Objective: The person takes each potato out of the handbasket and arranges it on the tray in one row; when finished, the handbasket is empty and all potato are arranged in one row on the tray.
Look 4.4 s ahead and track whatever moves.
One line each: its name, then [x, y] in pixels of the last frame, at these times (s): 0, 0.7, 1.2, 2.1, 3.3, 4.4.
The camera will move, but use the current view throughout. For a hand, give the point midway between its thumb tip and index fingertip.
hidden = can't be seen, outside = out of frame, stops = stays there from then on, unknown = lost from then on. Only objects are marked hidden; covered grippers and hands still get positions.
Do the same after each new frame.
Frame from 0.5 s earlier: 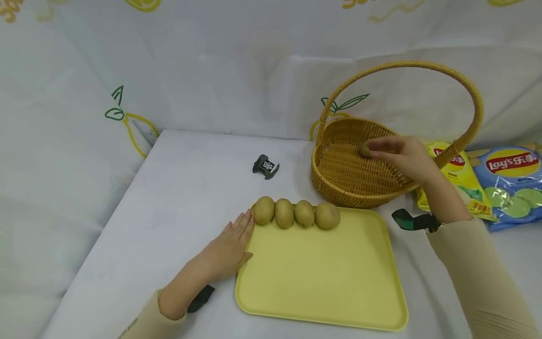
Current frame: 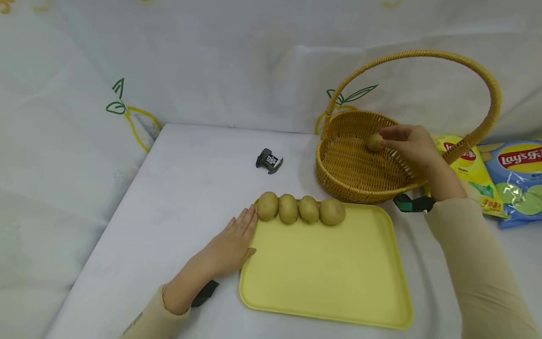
small yellow-brown potato: [375, 142] [369, 152] [367, 155] [374, 156] [366, 213] [358, 217]
right hand: [388, 135] [378, 147] [374, 152] [385, 156] [377, 217] [367, 215]

